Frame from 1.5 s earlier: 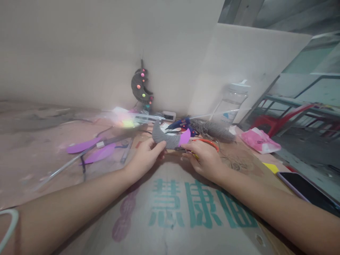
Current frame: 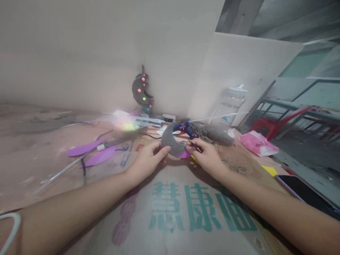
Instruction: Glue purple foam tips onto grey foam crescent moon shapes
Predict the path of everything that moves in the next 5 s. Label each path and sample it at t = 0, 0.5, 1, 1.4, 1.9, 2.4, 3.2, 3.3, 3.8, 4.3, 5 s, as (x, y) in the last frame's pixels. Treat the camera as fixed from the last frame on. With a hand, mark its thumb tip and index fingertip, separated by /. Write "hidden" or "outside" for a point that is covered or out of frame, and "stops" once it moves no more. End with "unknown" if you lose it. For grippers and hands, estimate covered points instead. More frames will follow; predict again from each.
grey and purple crescent moon: (171, 145) (176, 137) (177, 137) (173, 139) (171, 148) (175, 157) (178, 163) (178, 163) (179, 162) (177, 167) (178, 173)
small dark thread snips: (195, 146) (198, 137) (198, 138) (196, 142) (196, 136) (190, 142) (180, 153) (180, 153) (204, 136) (195, 137) (170, 140)
left hand: (171, 147)/(167, 156) (168, 148)/(167, 146) (164, 155)/(168, 151) (168, 146)/(172, 142) (169, 146)/(169, 152) (172, 154)/(176, 154) (175, 158)/(180, 159) (175, 156)/(179, 157) (177, 158)/(176, 159) (177, 155)/(177, 160) (178, 159)/(176, 165)
right hand: (186, 147)/(186, 148) (190, 141)/(191, 145) (189, 141)/(190, 144) (187, 144)/(185, 145) (194, 138)/(188, 139) (184, 158)/(182, 149) (184, 156)/(180, 152) (184, 156)/(182, 150) (194, 136)/(192, 139) (192, 140)/(187, 144) (173, 148)/(167, 140)

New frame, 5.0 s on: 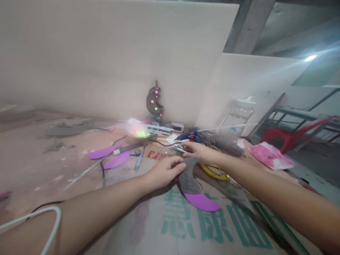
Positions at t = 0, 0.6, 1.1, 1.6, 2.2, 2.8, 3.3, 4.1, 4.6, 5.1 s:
grey and purple crescent moon: (189, 182) (184, 168) (181, 159) (181, 155) (174, 148) (175, 150) (173, 149) (168, 147) stops
blue hot glue gun: (189, 135) (189, 135) (189, 135) (189, 135) (189, 135) (189, 137) (209, 133) (210, 156) (221, 151) (211, 157)
small dark thread snips: (180, 149) (132, 157) stops
left hand: (188, 168)/(186, 174) (180, 155)/(180, 161) (179, 151)/(178, 153) (185, 160)/(183, 160) (175, 149)/(172, 153) (175, 150)/(173, 156) (177, 151)/(174, 154) (179, 152)/(176, 154) (178, 153)/(175, 154) (177, 154)/(174, 153)
right hand: (183, 157)/(177, 149) (185, 133)/(180, 139) (198, 166)/(198, 169) (195, 173)/(194, 176) (218, 149)/(215, 153) (187, 142)/(191, 143) (201, 140)/(198, 140) (204, 161)/(198, 166) (208, 154)/(206, 160) (204, 160)/(206, 166)

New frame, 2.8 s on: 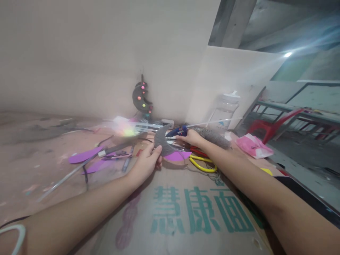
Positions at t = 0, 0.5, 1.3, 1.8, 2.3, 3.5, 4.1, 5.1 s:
grey and purple crescent moon: (164, 145) (162, 144) (156, 143) stops
blue hot glue gun: (180, 132) (198, 126) (198, 149) (208, 143) (199, 150) stops
left hand: (164, 146)/(162, 151) (166, 146)/(163, 149) (167, 147)/(165, 149) (167, 148)/(165, 150) (166, 150)/(163, 149) (165, 148)/(165, 144) (166, 148)/(166, 147) (167, 149)/(166, 147)
right hand: (177, 137)/(181, 137) (190, 134)/(188, 134) (192, 154)/(187, 159) (196, 147)/(195, 153) (193, 153)/(195, 159) (191, 154)/(192, 156) (192, 154)/(192, 156) (191, 153)/(195, 157)

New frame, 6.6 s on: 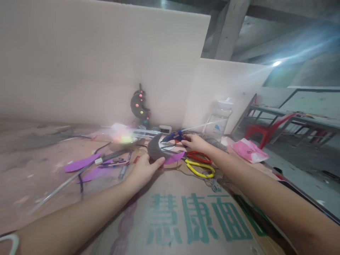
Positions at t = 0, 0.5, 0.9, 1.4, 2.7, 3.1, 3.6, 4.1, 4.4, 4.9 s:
grey and purple crescent moon: (157, 152) (153, 150) (158, 153) (165, 159) (162, 155) (162, 155) (162, 154) (162, 156) (163, 157) (161, 154)
blue hot glue gun: (175, 136) (175, 137) (175, 137) (175, 137) (175, 137) (175, 137) (175, 137) (175, 137) (175, 136) (191, 142)
grey yarn strand: (182, 171) (181, 150) (180, 156) (182, 155) (173, 176) (171, 180) (175, 172) (174, 182) stops
left hand: (165, 157)/(164, 157) (163, 156)/(163, 158) (167, 160)/(163, 151) (171, 167)/(168, 152) (161, 153)/(161, 163) (162, 152)/(159, 165) (162, 152)/(159, 164) (164, 154)/(158, 162) (164, 156)/(158, 165) (161, 152)/(157, 163)
right hand: (181, 142)/(180, 138) (182, 148)/(184, 152) (181, 156)/(181, 162) (184, 153)/(183, 156) (174, 179)/(178, 173) (173, 182)/(175, 182) (181, 161)/(181, 163) (177, 143)/(177, 139) (175, 143)/(177, 141) (184, 154)/(184, 154)

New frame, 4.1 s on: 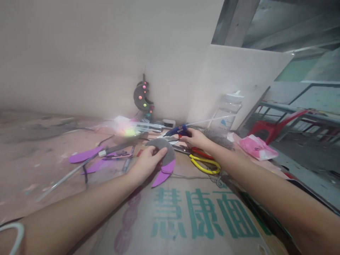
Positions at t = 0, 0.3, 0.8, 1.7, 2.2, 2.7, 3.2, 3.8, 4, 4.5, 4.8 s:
blue hot glue gun: (180, 131) (180, 131) (198, 137) (196, 165) (195, 167) (195, 167) (195, 165) (196, 163) (197, 162) (198, 160) (198, 159)
right hand: (181, 138)/(182, 133) (180, 137)/(181, 136) (190, 148)/(189, 149) (191, 171)/(191, 171) (188, 171)/(191, 172) (188, 172)/(193, 173) unknown

